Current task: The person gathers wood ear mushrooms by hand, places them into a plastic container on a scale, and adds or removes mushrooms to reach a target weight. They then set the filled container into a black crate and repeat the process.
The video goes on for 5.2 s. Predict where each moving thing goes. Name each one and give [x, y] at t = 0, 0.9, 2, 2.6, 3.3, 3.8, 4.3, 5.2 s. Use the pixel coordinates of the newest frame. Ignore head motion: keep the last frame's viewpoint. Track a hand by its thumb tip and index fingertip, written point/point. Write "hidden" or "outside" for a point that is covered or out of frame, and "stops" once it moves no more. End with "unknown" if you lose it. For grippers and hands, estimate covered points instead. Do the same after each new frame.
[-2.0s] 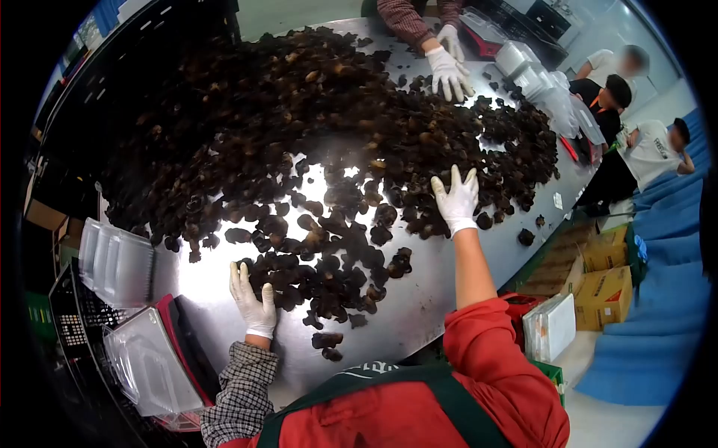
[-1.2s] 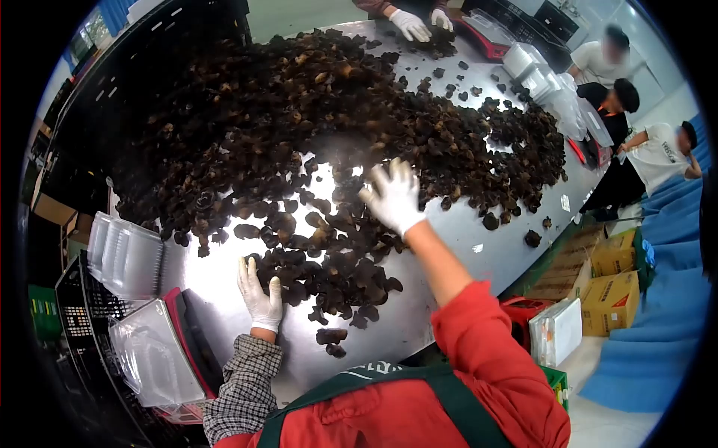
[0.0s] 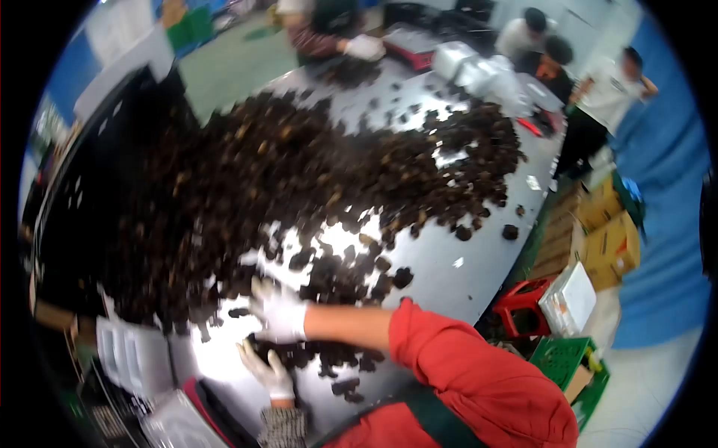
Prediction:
bunch of wood ear mushrooms: [323, 330] [341, 308] [331, 343] stops
left hand: [272, 351]/[244, 341] [287, 349]/[262, 331] [267, 425]/[245, 422] [262, 411]/[254, 412] [438, 389]/[436, 385] [381, 392]/[390, 385] [239, 392]/[230, 383] [246, 373]/[230, 368]
right hand: [260, 331]/[255, 300] [303, 363]/[290, 330] [437, 334]/[437, 314] [434, 337]/[439, 316] [480, 356]/[483, 342] [447, 362]/[444, 352] [491, 350]/[508, 326] [468, 304]/[481, 281]

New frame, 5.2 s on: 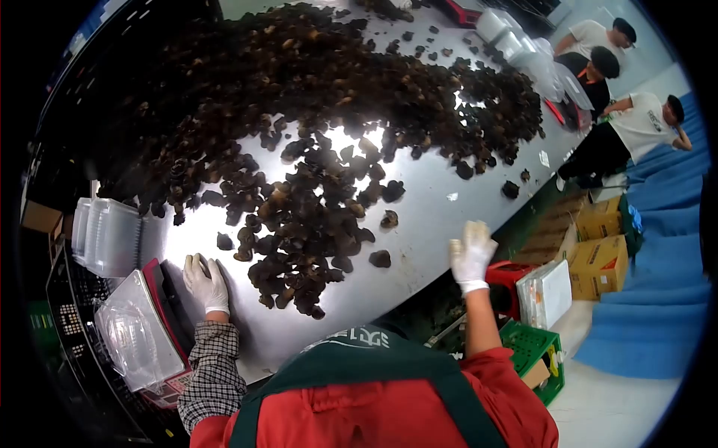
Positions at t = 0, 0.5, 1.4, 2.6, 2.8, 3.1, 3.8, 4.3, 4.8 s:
dark wood ear mushroom: hidden hidden [344, 184] [453, 214] [504, 253] hidden hidden hidden hidden
right hand: [452, 243]/[472, 223] [361, 183]/[352, 179] [339, 199]/[348, 184] [451, 195]/[446, 198] [499, 247]/[502, 242] [371, 183]/[366, 175] [341, 163]/[345, 156] [495, 221]/[499, 227] [367, 141]/[369, 133]

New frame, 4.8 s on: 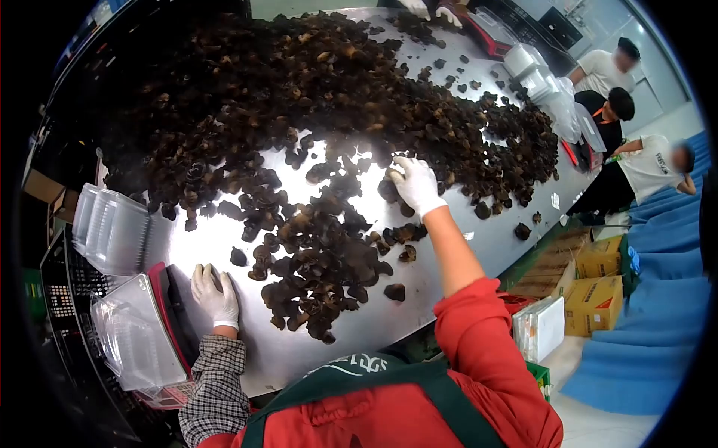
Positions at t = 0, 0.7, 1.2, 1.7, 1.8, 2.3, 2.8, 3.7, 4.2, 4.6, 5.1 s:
small wood ear mushroom: hidden hidden hidden [349, 185] [342, 185] [371, 181] hidden hidden hidden hidden hidden
large ruffled wood ear mushroom: hidden hidden hidden hidden hidden hidden hidden [327, 225] [351, 227] [371, 241] [447, 280]
right hand: [395, 173]/[398, 165] [396, 225]/[399, 222] [403, 198]/[400, 198] [354, 194]/[352, 172] [349, 188]/[344, 174] [374, 168]/[358, 166] [348, 195]/[342, 180] [331, 223]/[333, 217] [355, 233]/[355, 226] [385, 244]/[372, 223] [460, 278]/[449, 276]

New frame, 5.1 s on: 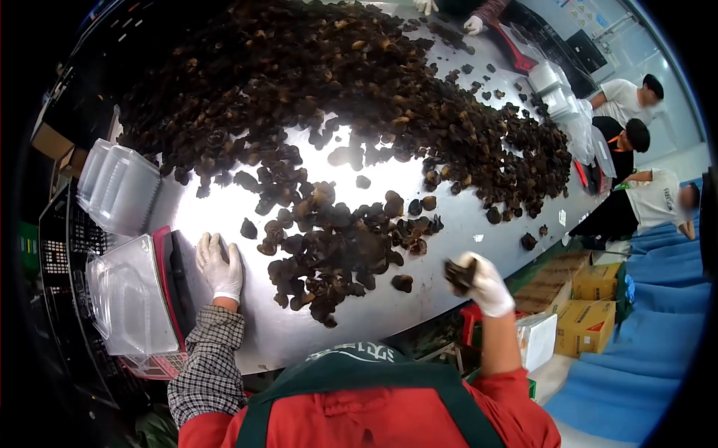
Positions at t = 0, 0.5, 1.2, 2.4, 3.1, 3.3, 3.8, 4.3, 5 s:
right hand: [473, 273]/[460, 271] [371, 208]/[364, 200] [522, 267]/[525, 260] [400, 220]/[389, 207] [385, 216]/[390, 195] [389, 244]/[398, 215] [423, 269]/[442, 245] [478, 283]/[502, 272] [486, 273]/[508, 265]

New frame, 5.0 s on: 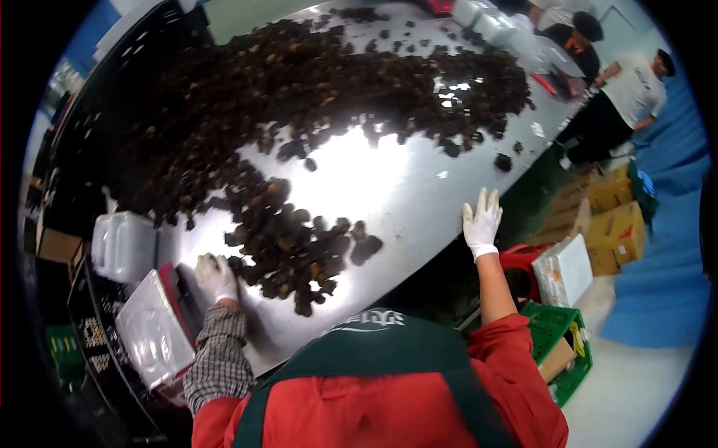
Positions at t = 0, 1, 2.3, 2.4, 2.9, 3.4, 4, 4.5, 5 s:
clear plastic clamshell container: [151, 332] [151, 332] [151, 332] [151, 332] [151, 332] [151, 332] [151, 332] [151, 332] [153, 353]
bunch of wood ear mushrooms: [286, 249] [291, 256] [166, 290] [156, 299] [130, 348] [136, 338] [150, 350] [150, 350] [147, 357]
small brown wood ear mushroom: hidden hidden hidden hidden hidden [148, 295] [153, 298] [201, 259] hidden
left hand: [220, 258]/[212, 256] [298, 284]/[257, 245] [138, 304]/[141, 279] [130, 318]/[130, 293] [113, 364]/[108, 349] [130, 346]/[117, 336] [108, 368]/[105, 361] [128, 392]/[125, 388] [169, 391]/[155, 385]
right hand: [465, 206]/[485, 190] [316, 278]/[298, 226] [175, 273]/[167, 257] [163, 282]/[156, 266] [132, 343]/[126, 329] [126, 336]/[119, 314] [134, 335]/[126, 318] [176, 289]/[180, 274] [140, 346]/[127, 331]

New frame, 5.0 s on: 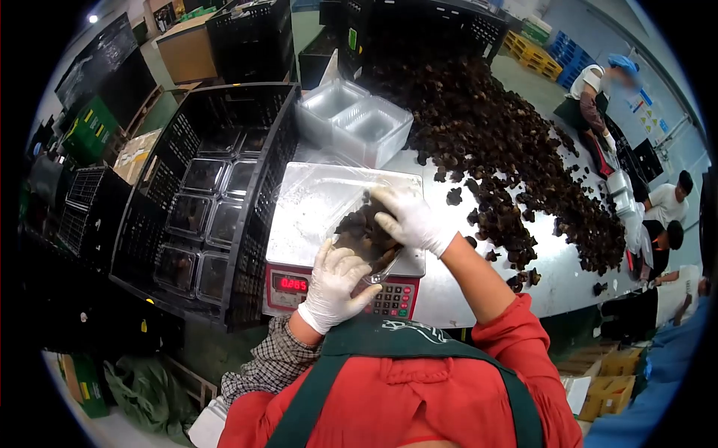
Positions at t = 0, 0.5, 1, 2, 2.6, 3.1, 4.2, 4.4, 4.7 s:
clear plastic clamshell container: [366, 235] [374, 236] [373, 235] [318, 141] [228, 147] hidden hidden hidden hidden
clear plastic clamshell container: hidden hidden hidden hidden hidden hidden [369, 196] [397, 217] [402, 220]
bunch of wood ear mushrooms: [366, 233] [373, 233] [380, 226] [316, 150] [227, 148] hidden hidden hidden hidden
left hand: [373, 286]/[368, 268] [240, 204]/[278, 200] [360, 279]/[365, 264] [254, 238]/[244, 185] [220, 144]/[223, 147] [246, 115]/[237, 114] [395, 245]/[384, 240] [433, 270]/[436, 246] [470, 247]/[465, 231]
right hand: [380, 217]/[375, 191] [440, 171]/[421, 171] [421, 223]/[414, 218] [404, 197]/[404, 189] [451, 273]/[451, 269] [449, 273]/[450, 270] [463, 284]/[460, 280] [525, 271]/[521, 268] [515, 270]/[515, 267]

